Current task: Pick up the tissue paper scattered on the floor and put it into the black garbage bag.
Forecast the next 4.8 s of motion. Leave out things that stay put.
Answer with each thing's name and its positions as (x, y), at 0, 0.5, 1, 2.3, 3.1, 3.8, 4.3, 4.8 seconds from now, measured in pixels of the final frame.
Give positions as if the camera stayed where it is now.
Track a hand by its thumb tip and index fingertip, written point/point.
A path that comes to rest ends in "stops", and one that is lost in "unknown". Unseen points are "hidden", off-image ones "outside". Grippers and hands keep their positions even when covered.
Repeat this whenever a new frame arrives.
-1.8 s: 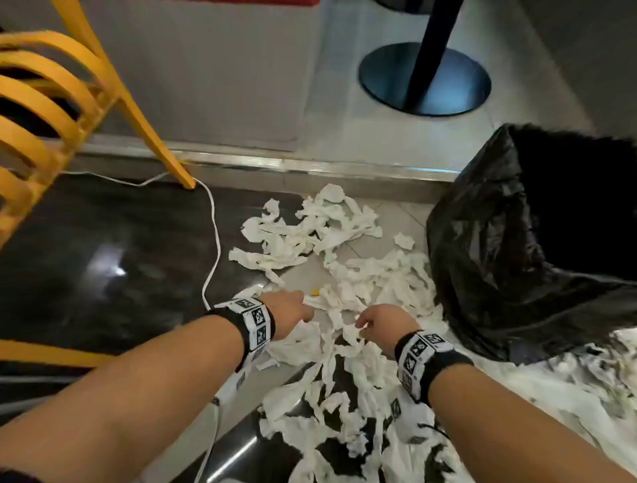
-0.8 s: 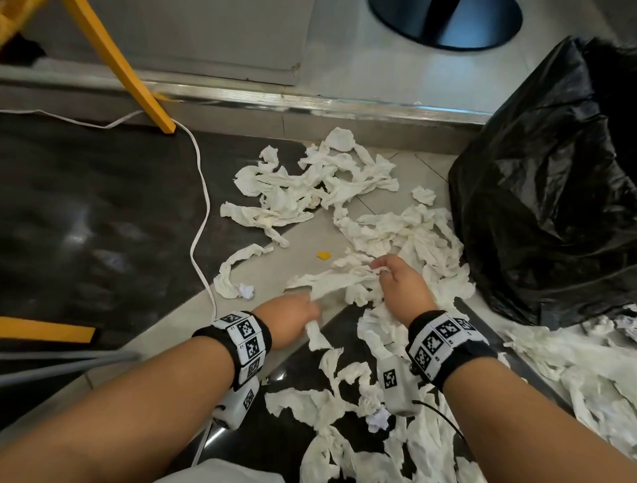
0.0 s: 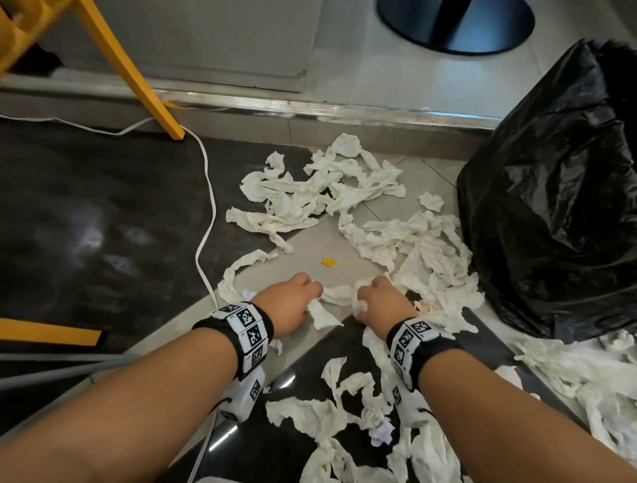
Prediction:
crumpled white tissue wad: (350, 297) (463, 210) outside hidden hidden hidden hidden hidden
small white tissue wad: (320, 314) (351, 332) (374, 244) hidden hidden hidden hidden hidden
crumpled white tissue scraps: (309, 416) (309, 416) hidden (333, 478) (340, 378) outside (367, 387) (349, 397)
bunch of white tissue strips: (378, 354) (378, 354) (378, 354) (393, 396) (384, 404) (405, 367) (397, 361) (414, 433)
left hand: (302, 309)/(317, 294) (342, 320)/(348, 315) (357, 258)/(363, 236) outside/(334, 459) (334, 384)/(344, 375) (342, 474)/(363, 469) (341, 396)/(376, 387) (368, 407)/(356, 389)
right hand: (362, 312)/(361, 296) (415, 226)/(455, 220) outside (413, 411)/(380, 375) (377, 401)/(361, 397) (404, 363)/(414, 372) (417, 370)/(421, 365) (423, 456)/(440, 434)

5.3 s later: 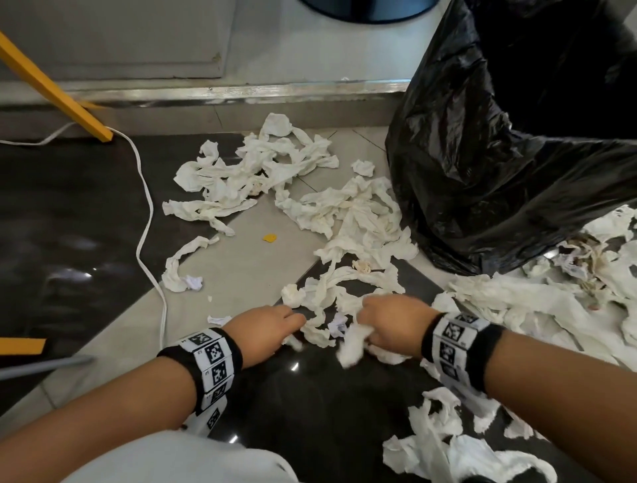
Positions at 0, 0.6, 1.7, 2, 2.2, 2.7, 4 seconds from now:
crumpled white tissue scraps: (293, 342) (266, 248) hidden hidden hidden hidden hidden
bunch of white tissue strips: (356, 344) (532, 59) hidden hidden hidden hidden hidden
large white tissue bunch: (448, 448) (448, 448) (448, 448) (446, 470) (452, 465) (382, 327) (331, 278)
curved white tissue strip with scraps: (181, 262) (181, 262) (181, 262) (181, 262) (181, 262) (181, 262) (218, 268)
left hand: (279, 332)/(302, 319) (291, 252)/(273, 255) (434, 154)/(454, 110) (287, 239)/(305, 216) (291, 267)/(307, 246) (301, 320)/(322, 302) (204, 285)/(226, 265)
right hand: (365, 331)/(364, 327) outside (489, 191)/(473, 192) (467, 458)/(428, 473) (454, 454)/(430, 437) (360, 308)/(374, 304) (330, 295)/(323, 269)

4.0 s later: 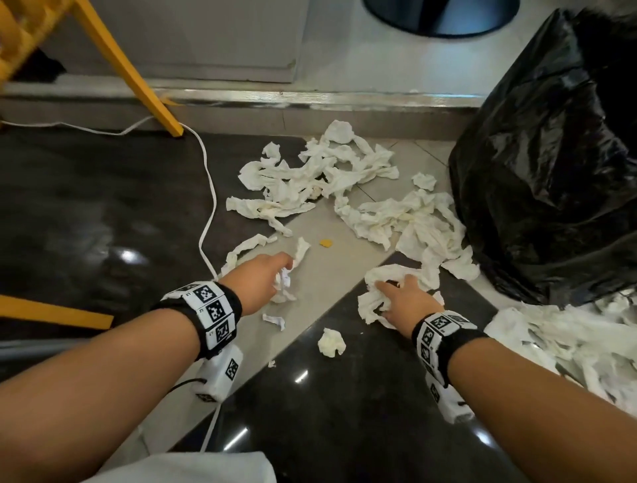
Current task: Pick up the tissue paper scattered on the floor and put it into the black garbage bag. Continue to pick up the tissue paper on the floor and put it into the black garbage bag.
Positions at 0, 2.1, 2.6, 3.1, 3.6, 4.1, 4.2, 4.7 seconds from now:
large white tissue bunch: (390, 291) outside hidden hidden hidden hidden hidden hidden
curved white tissue strip with scraps: (274, 267) (296, 257) outside hidden hidden hidden hidden hidden
white tissue clump: (269, 203) (269, 203) (269, 203) (269, 203) (287, 187) (282, 198) (285, 196) (294, 196)
tangled white tissue bunch: (393, 217) (393, 217) (393, 217) (393, 217) (393, 217) (386, 221) (385, 220) (380, 216)
left hand: (268, 283)/(289, 266) (295, 243)/(297, 251) outside (578, 68)/(575, 28) (284, 211)/(292, 191) (283, 213)/(296, 211) (288, 210)/(295, 209) (281, 202)/(293, 201)
right hand: (386, 308)/(378, 280) outside outside outside (365, 292)/(382, 275) (375, 206)/(378, 201) (361, 210)/(371, 201) (385, 185)/(389, 181)

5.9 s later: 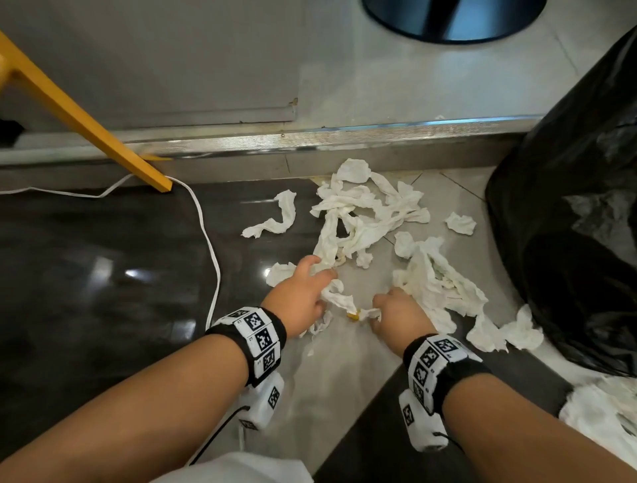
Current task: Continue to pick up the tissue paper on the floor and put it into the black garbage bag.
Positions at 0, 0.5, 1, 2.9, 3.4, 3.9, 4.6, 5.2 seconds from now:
white tissue clump: (326, 294) (330, 290) (304, 276) (621, 83) hidden hidden hidden hidden
tangled white tissue bunch: (383, 309) (387, 226) (390, 230) hidden hidden hidden hidden hidden
left hand: (321, 303)/(336, 275) (317, 298)/(316, 295) (313, 279)/(306, 266) (602, 104)/(617, 78) outside (359, 260)/(377, 229) (326, 239)/(325, 240) (305, 216)/(296, 221)
right hand: (375, 317)/(376, 313) (410, 225)/(403, 208) (398, 242)/(393, 229) outside unknown

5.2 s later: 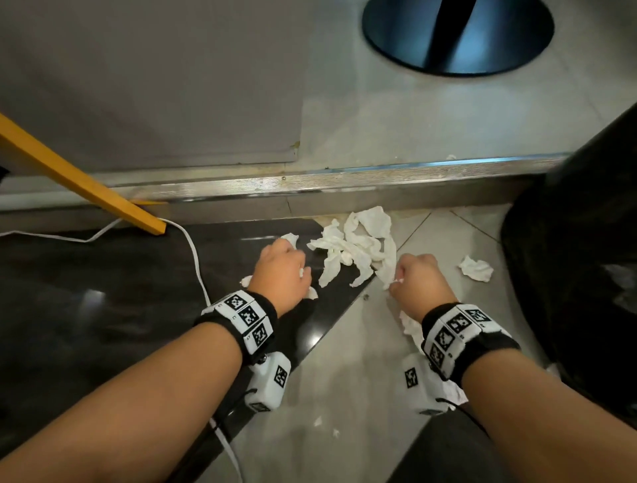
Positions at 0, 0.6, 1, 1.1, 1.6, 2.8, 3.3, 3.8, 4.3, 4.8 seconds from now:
twisted white tissue wad: (336, 249) (340, 284) (335, 297) (336, 299) (329, 298) (371, 343) (385, 370) (349, 345) (511, 175) outside
ragged white tissue wad: (374, 225) (374, 225) (369, 227) (371, 228) (384, 236) (471, 276) (467, 316) outside outside hidden
left hand: (309, 268)/(299, 273) (332, 310)/(315, 309) (313, 297)/(319, 294) (319, 297)/(330, 287) (307, 303)/(313, 303) (355, 346)/(358, 335) (361, 371)/(377, 363) (347, 358)/(341, 350) (586, 224)/(584, 215) outside
right hand: (401, 283)/(398, 276) (383, 272)/(379, 261) (391, 283)/(365, 241) (392, 281)/(369, 242) (393, 269)/(388, 247) (456, 278)/(468, 291) (468, 321)/(471, 331) outside outside unknown

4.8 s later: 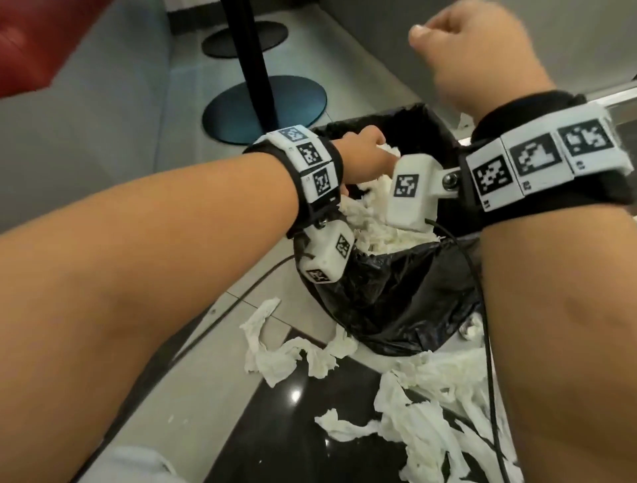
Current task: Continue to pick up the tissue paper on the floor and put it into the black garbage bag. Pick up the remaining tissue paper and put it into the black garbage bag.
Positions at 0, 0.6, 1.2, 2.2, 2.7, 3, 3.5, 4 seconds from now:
long white tissue strips: (289, 354) (289, 354) (284, 353) (324, 424) (343, 419) (351, 418) (377, 423) (401, 385)
trailing white tissue bunch: hidden hidden (430, 375) (430, 375) (424, 376) (404, 355) (410, 324) (395, 307)
left hand: (401, 165)/(383, 142) (190, 308)/(191, 295) (280, 372)/(277, 370) (326, 441)/(358, 432) (311, 392)/(309, 396) (329, 413)/(363, 394) (369, 429)/(371, 425) (380, 378)/(374, 369)
right hand: (425, 22)/(423, 33) (204, 248)/(203, 252) (327, 356)/(328, 349) (374, 352)/(376, 347) (414, 398)/(432, 372) (409, 368)/(410, 353) (414, 330)/(417, 326) (405, 337)/(395, 319)

